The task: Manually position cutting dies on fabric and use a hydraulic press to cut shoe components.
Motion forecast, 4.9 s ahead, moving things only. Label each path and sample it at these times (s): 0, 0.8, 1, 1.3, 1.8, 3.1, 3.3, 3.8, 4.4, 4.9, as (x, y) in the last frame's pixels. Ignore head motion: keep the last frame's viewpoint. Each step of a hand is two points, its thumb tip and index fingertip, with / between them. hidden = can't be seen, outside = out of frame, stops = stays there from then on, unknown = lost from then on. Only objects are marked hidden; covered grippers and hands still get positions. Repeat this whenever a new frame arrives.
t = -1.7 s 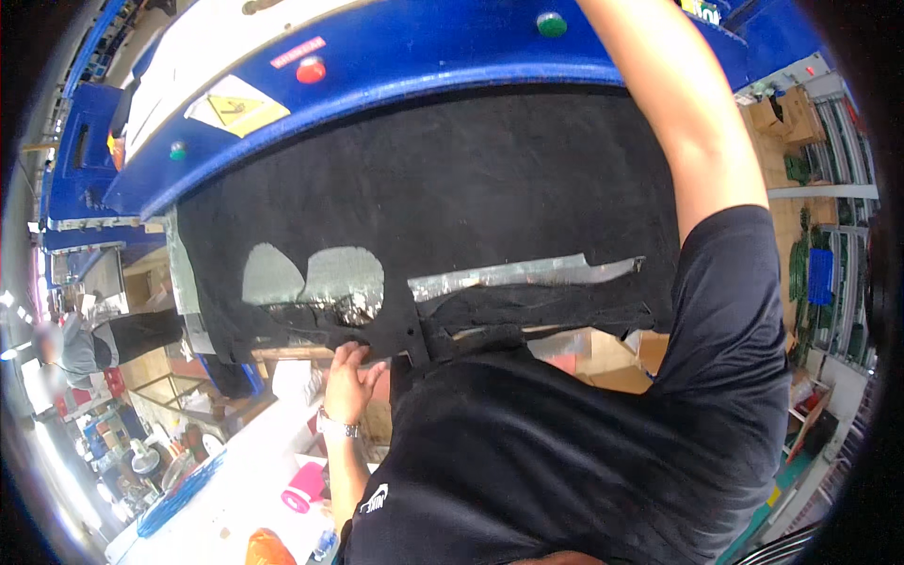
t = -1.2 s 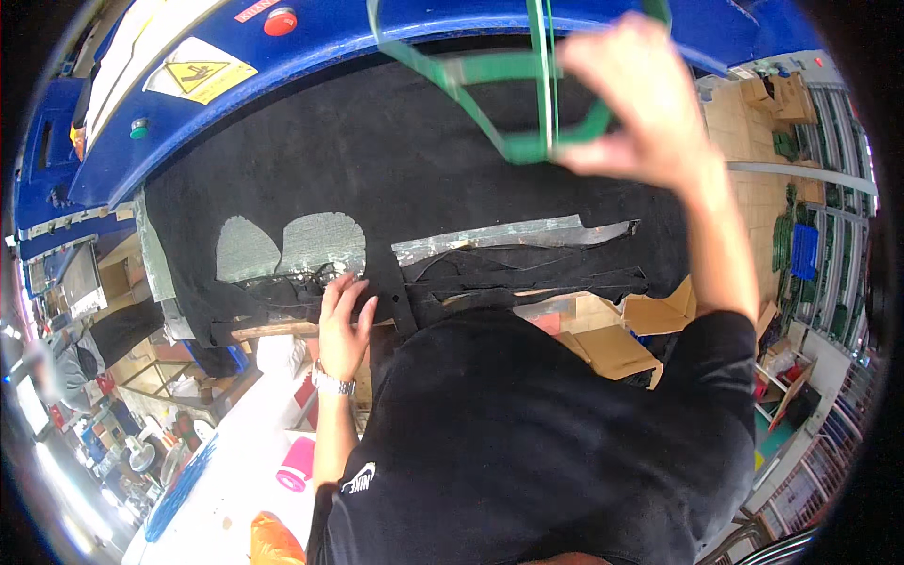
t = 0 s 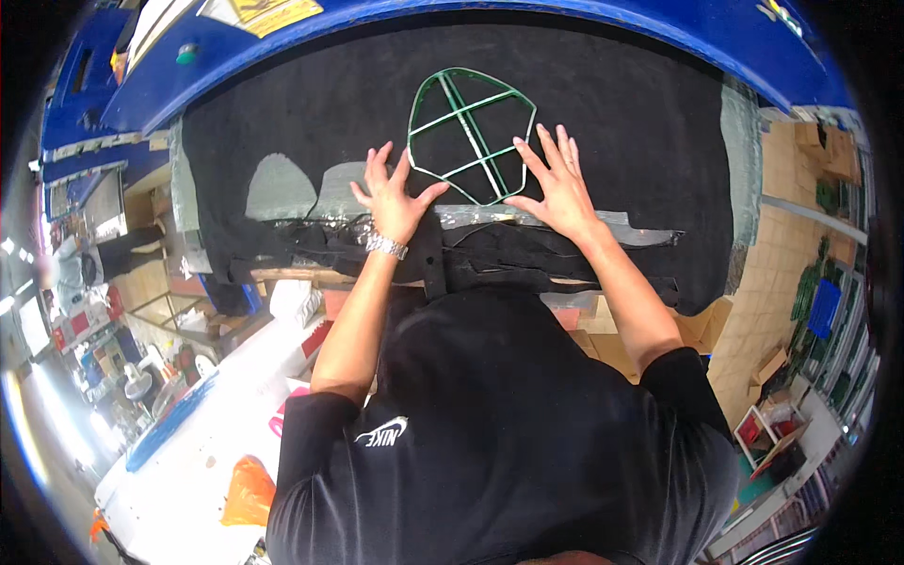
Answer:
green rounded cutting die: hidden hidden hidden hidden outside (611, 135) (594, 149) (580, 146) (576, 153) (591, 95)
large black fabric sheet: (459, 148) (459, 148) (459, 148) (459, 148) (459, 148) (459, 148) (459, 148) (459, 148) (459, 148) (471, 125)
gray-green sliding cutting board: (459, 167) (459, 167) (459, 167) (459, 167) (459, 167) (459, 167) (459, 167) (459, 167) (459, 167) (474, 132)
left hand: (445, 190)/(409, 152) (436, 190)/(401, 151) (433, 193)/(398, 152) (437, 195)/(400, 152) (438, 196)/(399, 154) (436, 191)/(397, 153) (433, 191)/(394, 151) (432, 192)/(393, 151) (432, 194)/(394, 152) (426, 240)/(404, 199)
right hand: (514, 201)/(517, 142) (498, 200)/(506, 142) (494, 201)/(502, 143) (499, 201)/(504, 145) (512, 201)/(507, 145) (578, 194)/(602, 140) (547, 189)/(579, 149) (562, 207)/(592, 151) (602, 213)/(628, 175) (622, 152)/(647, 111)

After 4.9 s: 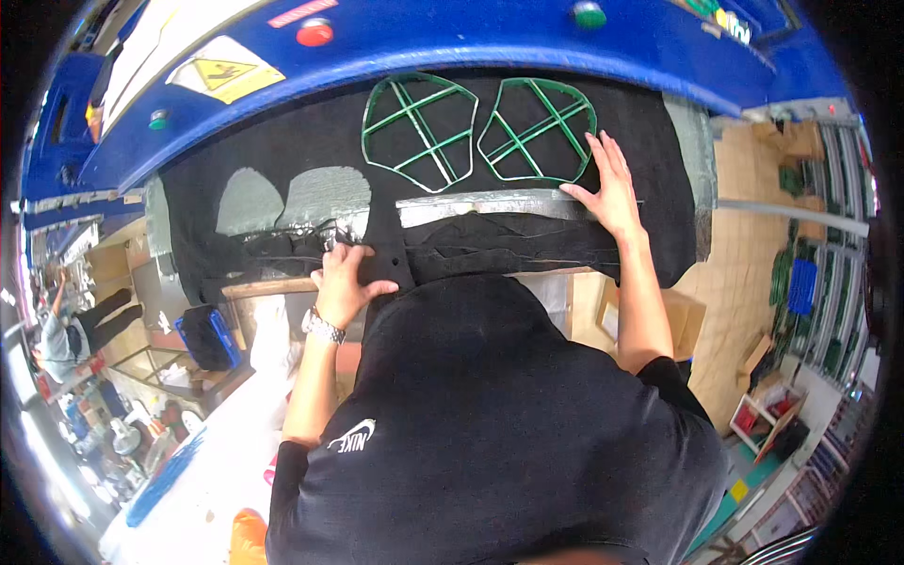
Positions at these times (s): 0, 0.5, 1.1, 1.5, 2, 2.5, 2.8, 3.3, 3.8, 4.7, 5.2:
green rounded cutting die: (420, 131) (420, 131) (420, 131) (420, 131) (420, 131) (420, 131) (420, 131) (420, 131) (420, 131) (430, 157) (541, 139)
green rounded cutting die: (537, 131) (519, 84) (524, 97) (527, 105) (531, 116) (611, 167) (649, 195) (648, 182) stops
rounded black fabric piece: hidden hidden hidden hidden hidden (540, 187) (540, 187) (532, 162) (507, 229) (335, 223) (335, 223)
rounded black fabric piece: hidden hidden hidden hidden hidden hidden hidden hidden hidden (417, 188) (452, 173)
large black fabric sheet: (424, 177) (387, 150) (401, 125) (396, 124) (353, 175) stops
gray-green sliding cutting board: (427, 184) (394, 129) (396, 109) (389, 108) (341, 204) stops
left hand: (393, 288)/(370, 250) (380, 204)/(364, 170) (382, 168)/(361, 136) (382, 167)/(363, 136) (372, 238)/(358, 201) (494, 204)/(480, 187) (496, 194)/(485, 182) (508, 203)/(497, 171) (490, 242)/(480, 216) (387, 197)/(379, 190) (420, 196)/(414, 188)
right hand: (570, 182)/(591, 139) (567, 42)/(570, 60) (511, 157)/(521, 136) (516, 158)/(523, 139) (500, 163)/(530, 125) (589, 203)/(609, 159) (619, 219)/(630, 181) (551, 145)/(566, 126) (533, 236)/(546, 219) (449, 209)/(447, 176) (475, 181)/(483, 127)

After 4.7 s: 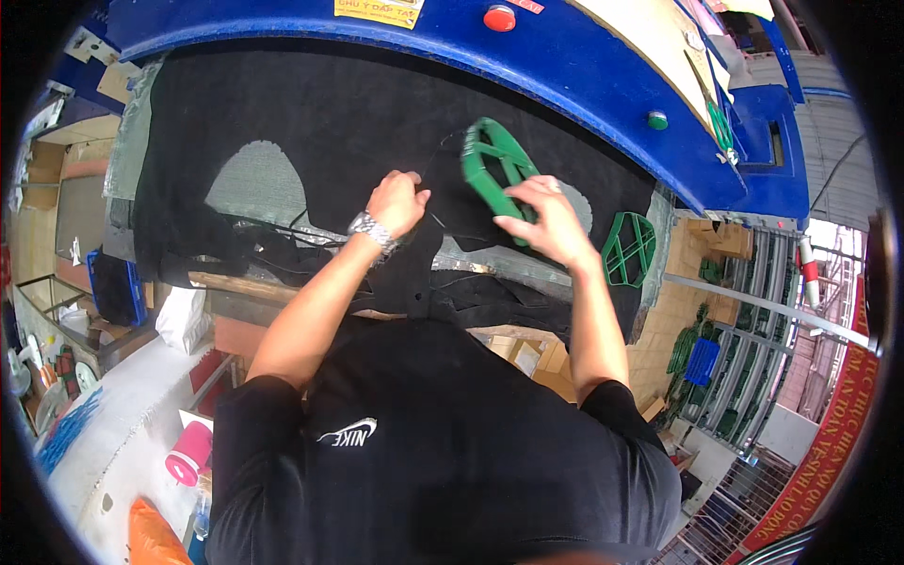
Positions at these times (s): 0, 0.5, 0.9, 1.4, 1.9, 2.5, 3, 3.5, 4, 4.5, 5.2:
green rounded cutting die: (501, 177) (583, 199) (575, 195) stops
green rounded cutting die: (629, 249) (629, 249) (629, 249) (629, 249) (629, 249) (629, 249) (629, 249) (629, 249) (629, 249) (628, 247) (584, 183)
rounded black fabric piece: (356, 191) (356, 191) (356, 191) (356, 191) (346, 176) (329, 242) (332, 439) (353, 478) stops
rounded black fabric piece: (459, 195) (501, 197) (424, 199) (367, 172) (352, 170) (326, 226) (326, 433) (351, 476) stops
left hand: (428, 191)/(417, 181) (470, 205)/(470, 196) (409, 227)/(401, 199) (343, 216)/(343, 213) (322, 224)/(310, 214) (335, 291)/(335, 294) (360, 446)/(356, 439) (353, 473)/(349, 458) (357, 428)/(353, 419) (303, 343)/(301, 331) (300, 323)/(299, 316)
right hand: (505, 228)/(511, 199) (526, 212)/(552, 173) (468, 165)/(473, 155) (384, 126)/(396, 122) (362, 134)/(369, 126) (297, 180)/(289, 169) (298, 460)/(293, 461) (333, 504)/(326, 510) (396, 320)/(387, 297) (601, 281)/(625, 249) (579, 244)/(583, 201)

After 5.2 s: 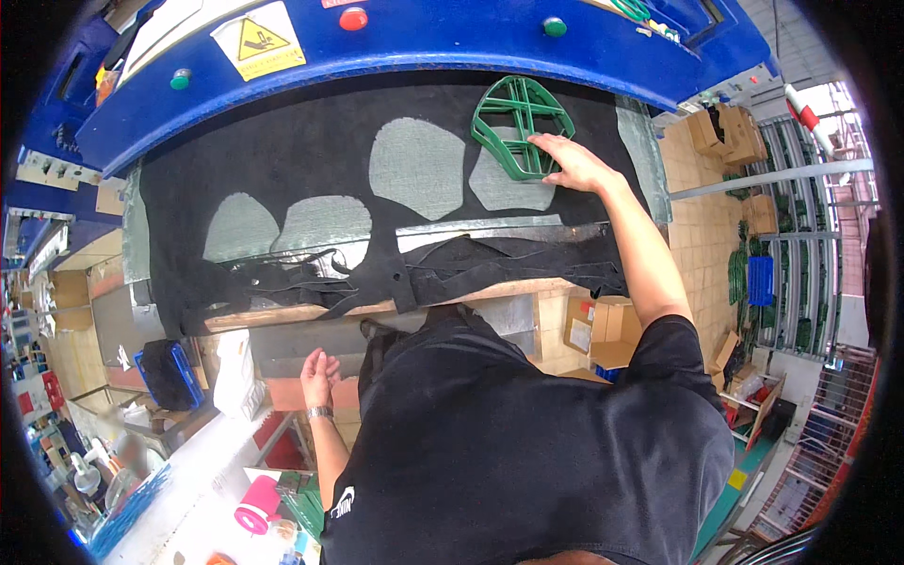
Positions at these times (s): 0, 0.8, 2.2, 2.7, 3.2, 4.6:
green rounded cutting die: (520, 133) (524, 162) outside outside stops
green rounded cutting die: (524, 120) (529, 148) outside outside stops
large black fabric sheet: (381, 191) (381, 191) (381, 191) (381, 191) (354, 190) (333, 203)
left hand: (322, 353)/(322, 349) (330, 361)/(328, 359) (378, 396)/(377, 396) (227, 359)/(228, 358) (169, 277)/(158, 285) (161, 334)/(142, 333)
right hand: (548, 180)/(530, 137) (531, 158)/(528, 112) outside (468, 76)/(466, 55) (596, 233)/(612, 241) (642, 218)/(653, 213)

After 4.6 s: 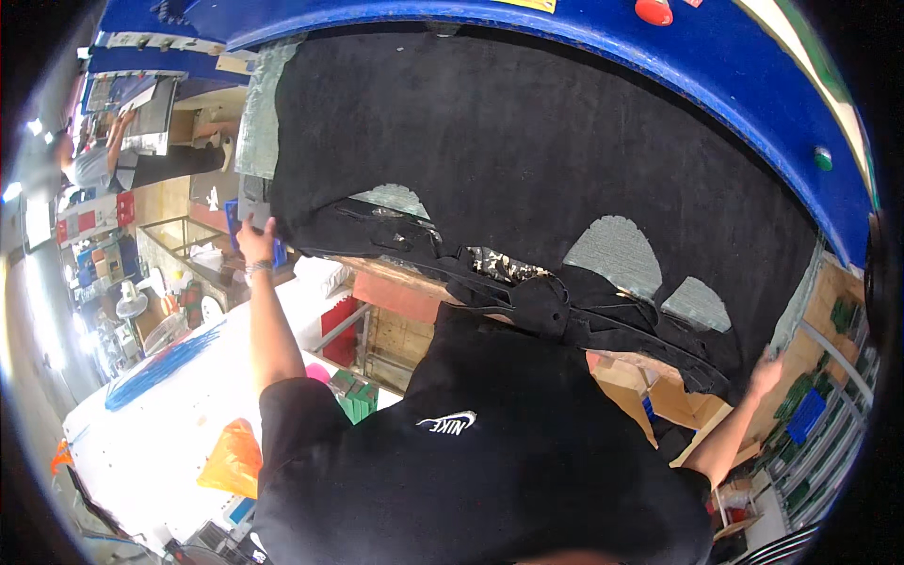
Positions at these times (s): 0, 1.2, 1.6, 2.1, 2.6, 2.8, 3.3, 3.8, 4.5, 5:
long green cutting die: (399, 447) (399, 447) (404, 430) (364, 453) (311, 343) (350, 269) (449, 181) (455, 167) (478, 183) (457, 172)
long green cutting die: (407, 448) (407, 448) (410, 434) (373, 462) (305, 381) (336, 317) (382, 258) (368, 254) (394, 269) (391, 266)
large black fabric sheet: (516, 184) (503, 170) stops
left hand: (264, 229)/(242, 223) (408, 434)/(415, 434) (410, 431)/(416, 424) (370, 462)/(374, 452) (315, 350)/(313, 335) (349, 282)/(354, 268) (375, 236)/(387, 224) (375, 245)/(392, 253) (360, 262)/(370, 263) (364, 254)/(372, 259)
right hand: (761, 330)/(772, 331) (455, 153)/(450, 119) (441, 236)/(419, 208) (361, 370)/(347, 355) (363, 358)/(350, 332) (423, 291)/(415, 249) (507, 185)/(507, 164) (511, 200)/(517, 177) (573, 242)/(613, 195) (549, 223)/(557, 162)

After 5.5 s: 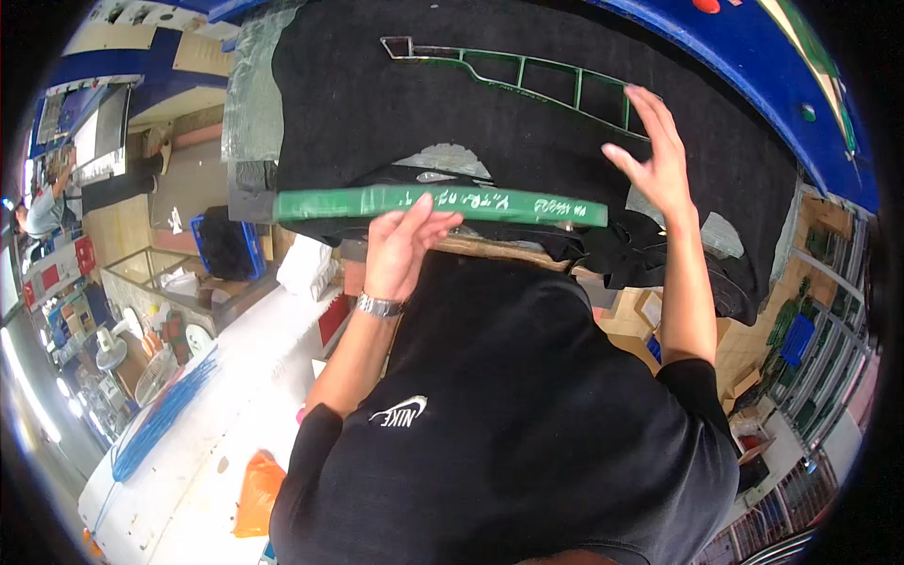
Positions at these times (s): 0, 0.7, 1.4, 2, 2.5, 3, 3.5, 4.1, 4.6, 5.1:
long green cutting die: (525, 79) (530, 79) (530, 79) (530, 79) (523, 76) (518, 54) (648, 87) (512, 67) (502, 84) (497, 87)
long green cutting die: (441, 208) (491, 130) (491, 128) (502, 134) (499, 129) stops
left hand: (425, 194)/(437, 208) (486, 102)/(491, 106) (347, 144)/(335, 133) (357, 149)/(348, 140) (358, 153)/(347, 136) (369, 175)/(356, 156) (554, 208)/(491, 91) (422, 88)/(442, 26) (427, 98)/(449, 45) (361, 81)/(354, 64)
right hand: (606, 151)/(623, 96) (603, 192)/(606, 129) (609, 185)/(632, 156) (622, 188)/(642, 162) (590, 97)/(598, 74) (556, 41)/(549, 35) (626, 104)/(623, 121) (534, 140)/(540, 122) (634, 146)/(640, 141) (652, 138)/(650, 130)

